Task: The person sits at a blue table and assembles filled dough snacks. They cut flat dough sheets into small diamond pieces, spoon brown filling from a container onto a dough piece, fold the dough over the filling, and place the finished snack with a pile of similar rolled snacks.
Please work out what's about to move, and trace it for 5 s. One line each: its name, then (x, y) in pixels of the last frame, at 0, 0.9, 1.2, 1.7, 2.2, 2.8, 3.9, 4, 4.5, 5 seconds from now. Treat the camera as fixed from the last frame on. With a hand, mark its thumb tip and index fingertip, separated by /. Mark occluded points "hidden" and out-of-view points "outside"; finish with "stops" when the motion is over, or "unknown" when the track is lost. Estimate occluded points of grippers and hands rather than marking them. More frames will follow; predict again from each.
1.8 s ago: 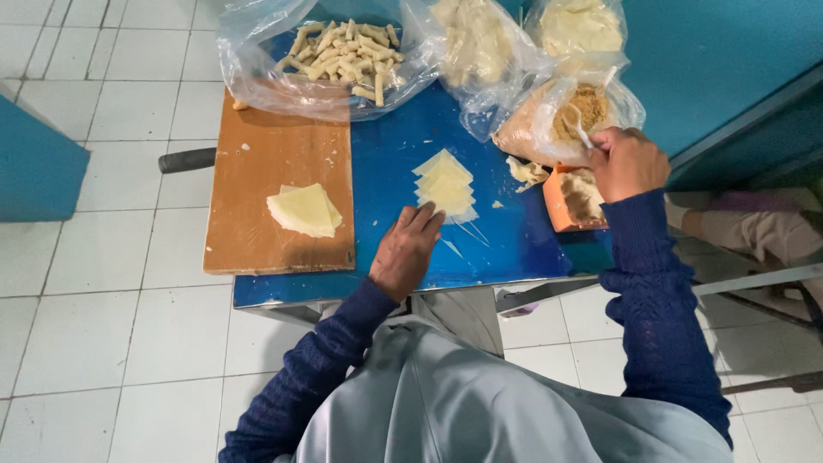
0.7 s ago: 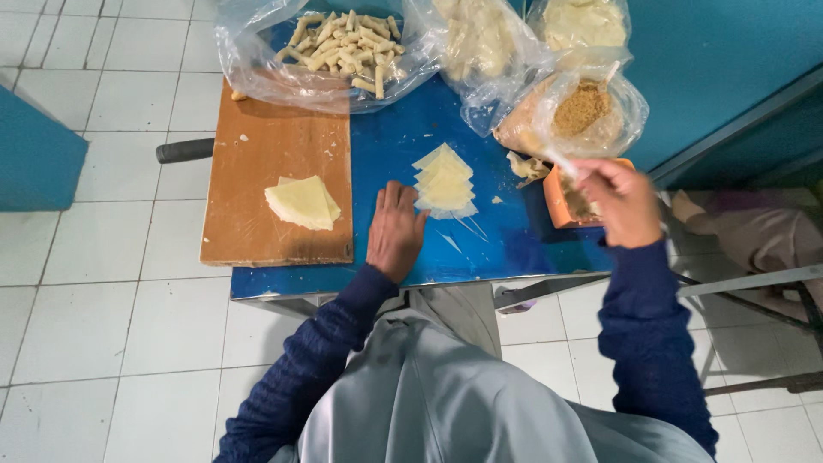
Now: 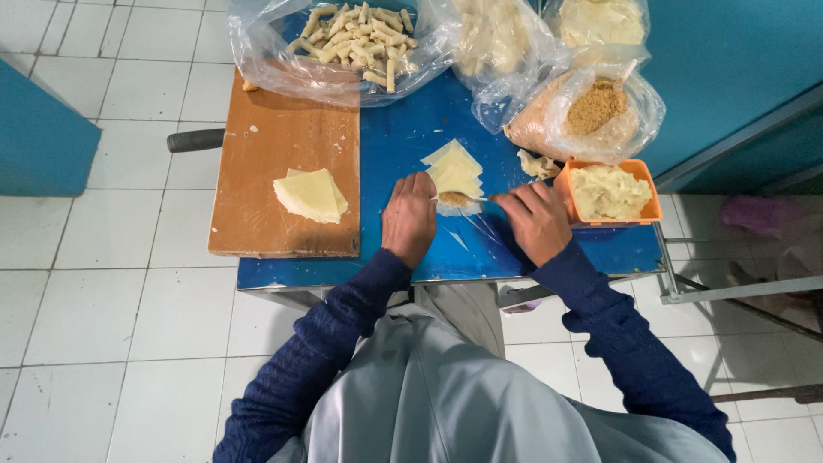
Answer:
white plastic spoon: (471, 198) (597, 124) stops
left hand: (431, 200)/(429, 193) (440, 197)/(438, 189) (444, 210)/(440, 193) (447, 215)/(447, 192) (451, 219)/(451, 193) (450, 219)/(449, 200) (449, 221)/(451, 195) (447, 217)/(449, 196) (446, 199)/(446, 196) (446, 204)/(445, 198)
right hand: (506, 206)/(495, 198) (560, 176)/(542, 158) (482, 210)/(486, 201) (477, 207)/(472, 198) (472, 210)/(467, 202) (463, 213)/(463, 202) (461, 193)/(465, 191) stops

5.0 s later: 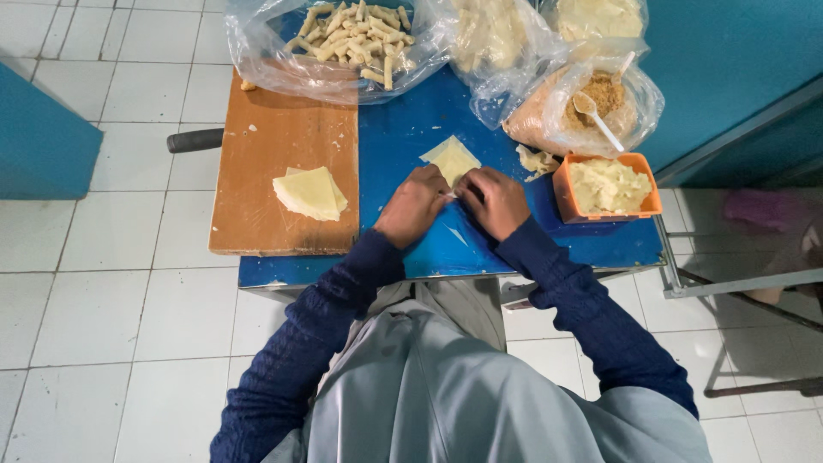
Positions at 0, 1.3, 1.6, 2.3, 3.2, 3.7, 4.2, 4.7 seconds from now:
thin pale yellow dough wrapper: (451, 192) (452, 189) (451, 188) (450, 190) (451, 188) (452, 184) (448, 184) (450, 167)
left hand: (446, 201)/(445, 194) (447, 185)/(444, 184) (443, 182)/(444, 184) (444, 182)/(445, 186) (449, 193)/(444, 188) (446, 185)/(446, 183) (429, 219)/(445, 197) (433, 222)/(448, 201)
right hand: (459, 190)/(464, 188) (459, 189)/(460, 181) (461, 192)/(461, 185) (458, 198)/(462, 193) (458, 189)/(459, 186) (457, 189)/(461, 183) (465, 200)/(452, 175) (470, 163)/(445, 128)

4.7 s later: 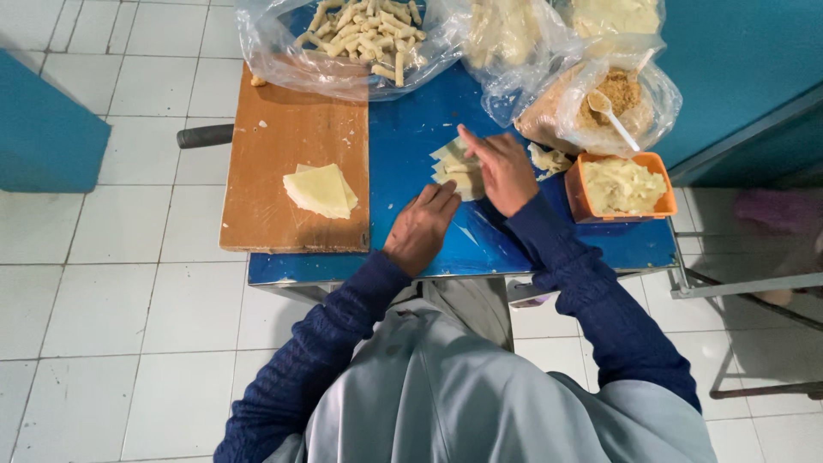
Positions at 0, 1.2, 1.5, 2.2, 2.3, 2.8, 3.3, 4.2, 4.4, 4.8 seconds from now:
white plastic spoon: (611, 117) (610, 115) (609, 119) (615, 127) (594, 135) (485, 185) (487, 185) (614, 122) stops
left hand: (442, 220)/(457, 199) (454, 201)/(453, 184) (447, 192)/(434, 175) (447, 181)/(446, 177) (446, 190)/(446, 178) (445, 183)/(441, 164) (451, 183)/(445, 165) (451, 195)/(455, 172) (454, 201)/(457, 175) (456, 202)/(458, 178)
right hand: (479, 160)/(455, 125) (631, 131)/(633, 122) (625, 138)/(627, 134) (639, 158)/(632, 144) (622, 168)/(614, 152) (515, 198)/(506, 187) (531, 196)/(515, 186) (490, 193)/(494, 181) (492, 187)/(496, 182) (484, 195)/(479, 169)

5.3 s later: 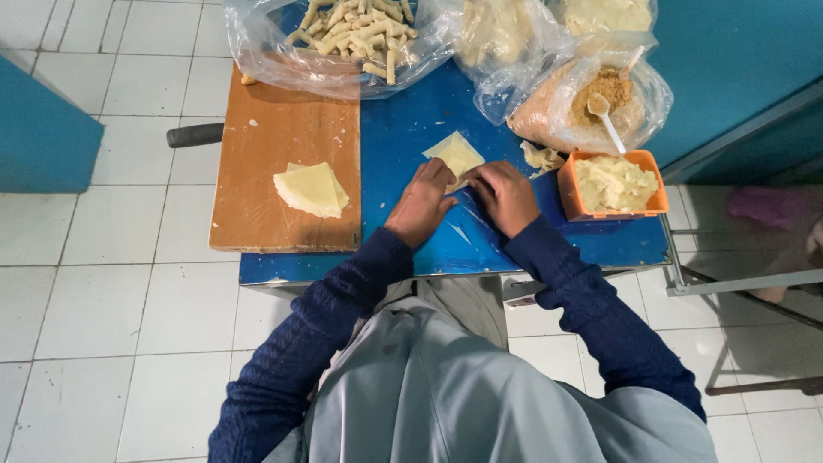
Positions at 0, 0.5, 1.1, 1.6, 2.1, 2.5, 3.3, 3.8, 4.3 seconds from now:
white plastic spoon: (606, 120) (606, 120) (606, 120) (606, 120) (606, 120) (606, 120) (606, 120) (602, 118) (592, 130)
thin pale yellow dough wrapper: (458, 180) (457, 171) (454, 174) (454, 171) (453, 156) (456, 155) hidden hidden hidden
left hand: (453, 203)/(454, 182) (445, 173)/(450, 172) (450, 177)/(448, 172) (440, 171)/(445, 166) (436, 207)/(452, 180) (447, 206)/(455, 181) (438, 187)/(435, 172) (433, 151)/(423, 141) (449, 154)/(454, 135)
right hand: (471, 181)/(468, 175) (465, 179)/(462, 172) (458, 182)/(461, 172) (466, 182)/(460, 171) (471, 151)/(450, 123) (459, 157)/(453, 150) (643, 109)/(638, 107) (614, 136)/(616, 127) (605, 143)/(606, 135)

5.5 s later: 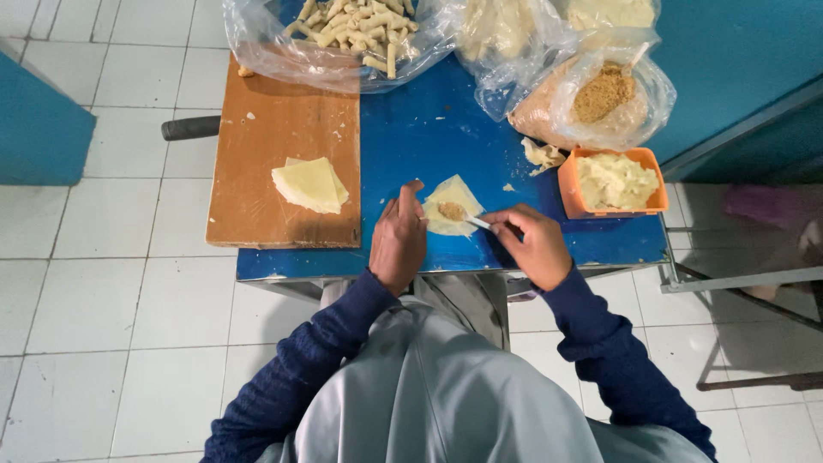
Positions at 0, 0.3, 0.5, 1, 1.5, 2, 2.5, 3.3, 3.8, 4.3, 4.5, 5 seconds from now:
white plastic spoon: (468, 219) (464, 224) (468, 222) (621, 104) (603, 126) stops
thin pale yellow dough wrapper: (450, 215) (450, 215) (450, 215) (456, 216) (456, 214) (451, 217) (450, 209) (449, 208) (447, 197) (444, 190) (451, 177) hidden
left hand: (420, 220)/(420, 186) (424, 215)/(425, 187) (428, 216)/(430, 185) (435, 234)/(441, 194) (435, 219)/(438, 190) (439, 223)/(442, 213) (441, 209)/(442, 209) (444, 201)/(443, 201) (425, 231)/(444, 206) (429, 236)/(448, 214) (434, 237)/(451, 216) (446, 216)/(445, 199)
right hand: (496, 227)/(487, 216) (500, 239)/(486, 223) (505, 239)/(493, 227) (640, 122)/(636, 108) (481, 254)/(470, 240) (460, 230)/(461, 215) (462, 215)/(459, 209) (463, 220)/(459, 205) (469, 212)/(454, 186) (458, 195)/(444, 161) (452, 175)/(443, 138) (609, 69)/(600, 57)

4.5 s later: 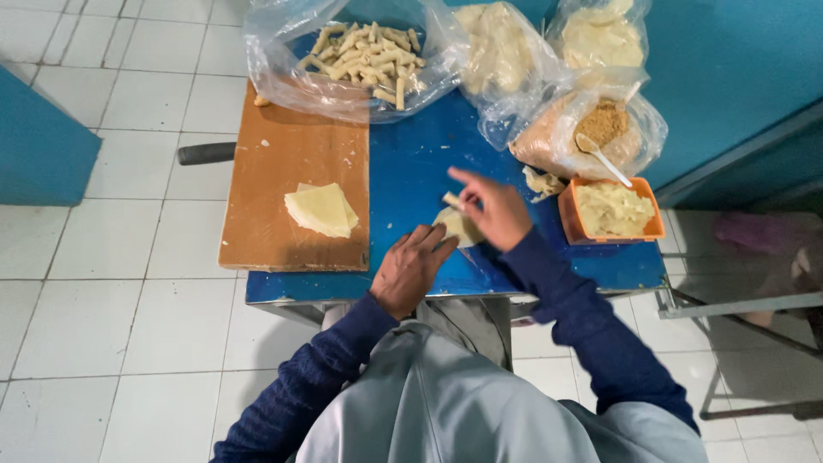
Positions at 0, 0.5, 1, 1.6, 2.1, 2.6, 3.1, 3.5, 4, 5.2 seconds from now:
white plastic spoon: (601, 157) (601, 157) (604, 149) (614, 146) (595, 162) (614, 151) (472, 232) (469, 238) (622, 149) (597, 145)
left hand: (437, 261)/(454, 240) (449, 240)/(448, 224) (438, 234)/(431, 221) (436, 236)/(434, 217) (433, 238)/(423, 230) (428, 232)/(423, 231) (433, 235)/(433, 222) (437, 233)/(439, 215) (440, 245)/(444, 223) (439, 231)/(445, 223)
right hand: (455, 200)/(447, 165) (605, 104)/(596, 93) (616, 166)/(618, 158) (629, 163)/(621, 150) (610, 172)/(606, 159) (635, 168)/(628, 156) (491, 240)/(483, 227) (500, 251)/(483, 238) (638, 166)/(632, 154) (463, 252)/(469, 234)

